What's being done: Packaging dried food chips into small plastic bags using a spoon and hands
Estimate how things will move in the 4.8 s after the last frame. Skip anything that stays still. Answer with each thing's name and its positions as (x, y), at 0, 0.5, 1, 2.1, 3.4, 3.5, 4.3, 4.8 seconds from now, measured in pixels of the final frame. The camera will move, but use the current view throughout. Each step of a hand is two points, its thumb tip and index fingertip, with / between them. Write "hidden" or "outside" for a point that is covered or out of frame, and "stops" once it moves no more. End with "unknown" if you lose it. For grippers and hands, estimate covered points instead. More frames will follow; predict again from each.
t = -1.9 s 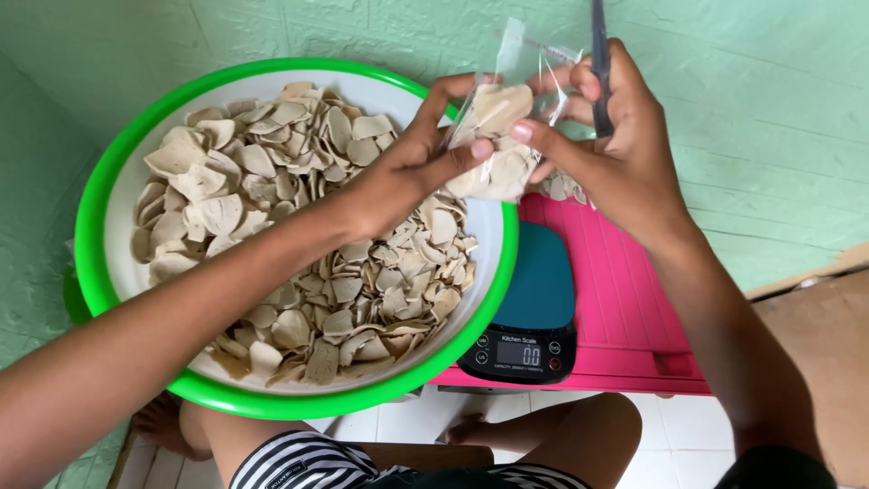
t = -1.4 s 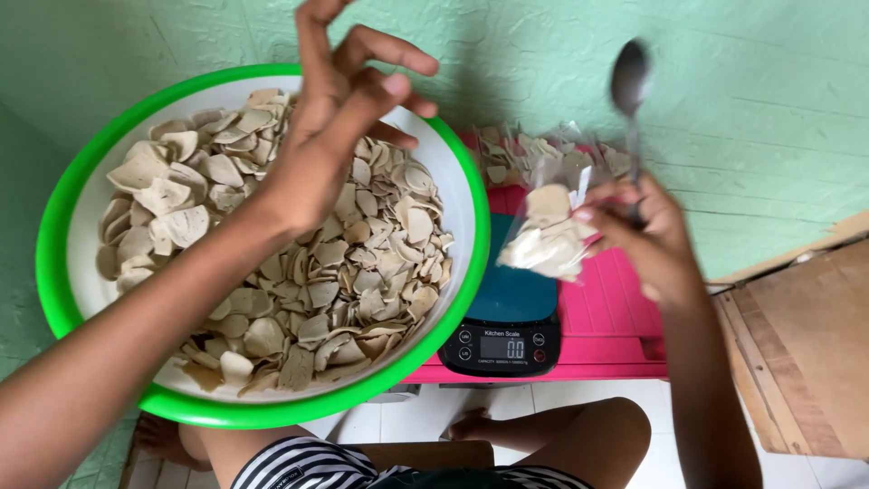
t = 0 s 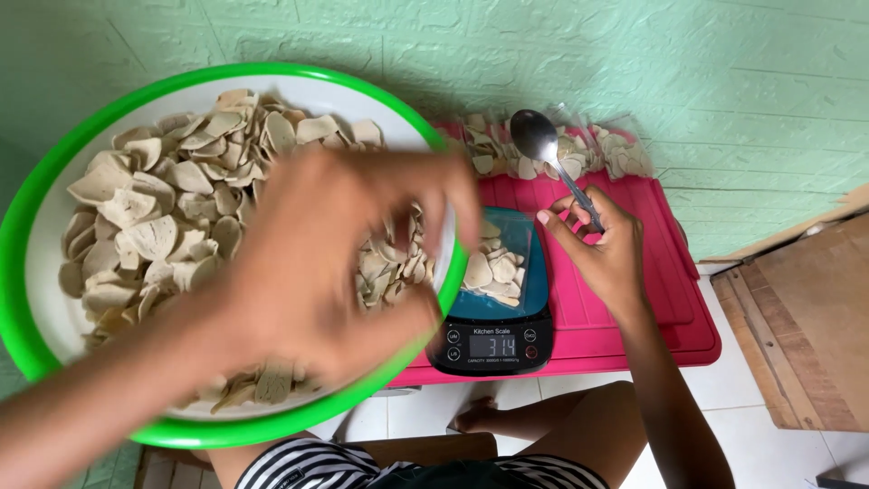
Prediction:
small clear plastic bag of chips: (494, 264) (494, 264) (494, 264) (534, 213) (415, 126) (417, 130) (406, 125) (419, 139)
metal spoon: (558, 166) (542, 155) (544, 160) (648, 67) (533, 82) (523, 92) (514, 92) (508, 110)
right hand: (545, 213)/(558, 217) (532, 203)/(566, 221) (529, 213)/(569, 225) (571, 151)/(631, 153) outside/(561, 58) outside/(538, 75) outside/(545, 72) (598, 7)/(520, 85)

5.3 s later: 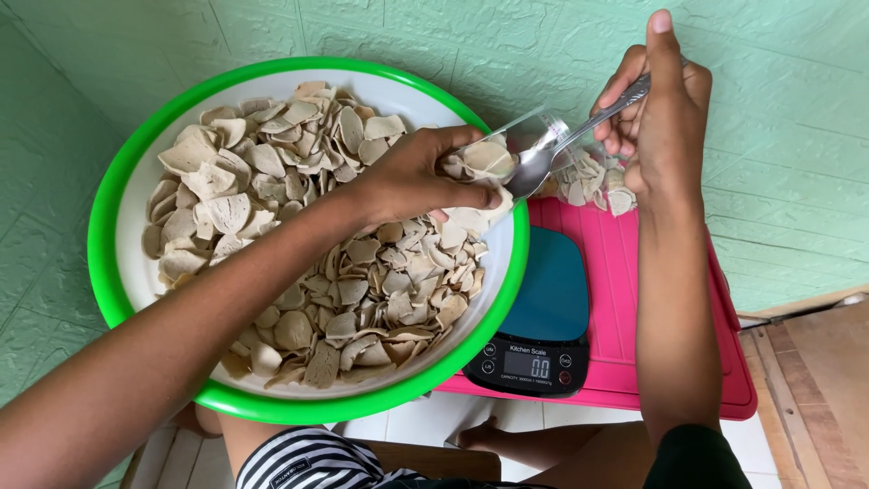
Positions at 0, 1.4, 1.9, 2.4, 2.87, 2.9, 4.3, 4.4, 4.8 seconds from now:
small clear plastic bag of chips: (489, 166) (492, 156) (493, 149) (497, 138) (477, 125) (473, 123) (449, 91) stops
metal spoon: (578, 133) (631, 116) (584, 159) (594, 145) (561, 135) (563, 136) (514, 99) (513, 98) (521, 76)
left hand: (496, 204)/(499, 168) (489, 221)/(501, 140) (484, 209)/(492, 115) (481, 208)/(489, 109) (465, 197)/(468, 120) (462, 195)/(465, 117) (458, 147)/(444, 84) (461, 146)/(446, 83) (461, 150)/(434, 76)
right hand: (662, 13)/(611, 103) (859, 48)/(713, 110) (786, 122)/(638, 166) (815, 145)/(645, 149) (738, 113)/(607, 136) (756, 115)/(616, 139) (641, 35)/(573, 97) (645, 34)/(576, 95) (669, 30)/(595, 82)

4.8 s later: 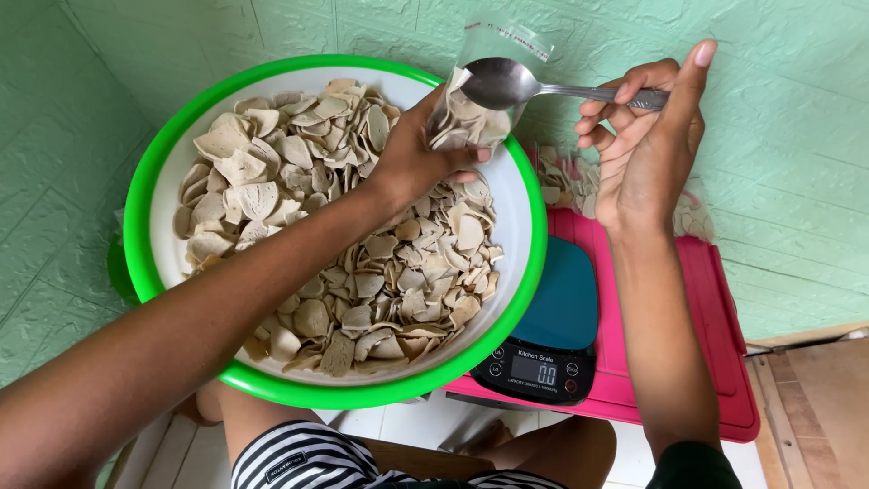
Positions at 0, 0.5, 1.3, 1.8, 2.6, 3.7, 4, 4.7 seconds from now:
small clear plastic bag of chips: (478, 101) (475, 97) (483, 90) (555, 166) (572, 301) (566, 303) (659, 240) (558, 159)
metal spoon: (559, 90) (555, 82) (671, 142) (714, 186) (659, 288) (631, 302) (733, 254) (593, 137)
single dried chip: hidden (455, 81) (439, 121) (475, 179) hidden hidden hidden hidden
left hand: (490, 157)/(467, 85) (495, 152)/(481, 101) (501, 158)/(490, 85) (513, 237)/(540, 163) (497, 251)/(513, 233) (495, 256)/(513, 242) (496, 255)/(515, 236) (496, 232)/(508, 220)
right hand: (710, 56)/(630, 100) (695, 45)/(621, 92) (649, 97)/(605, 118) (637, 152)/(636, 156) (617, 281)/(611, 275) (587, 298)/(582, 283) (694, 247)/(690, 227) (558, 145)/(566, 159)

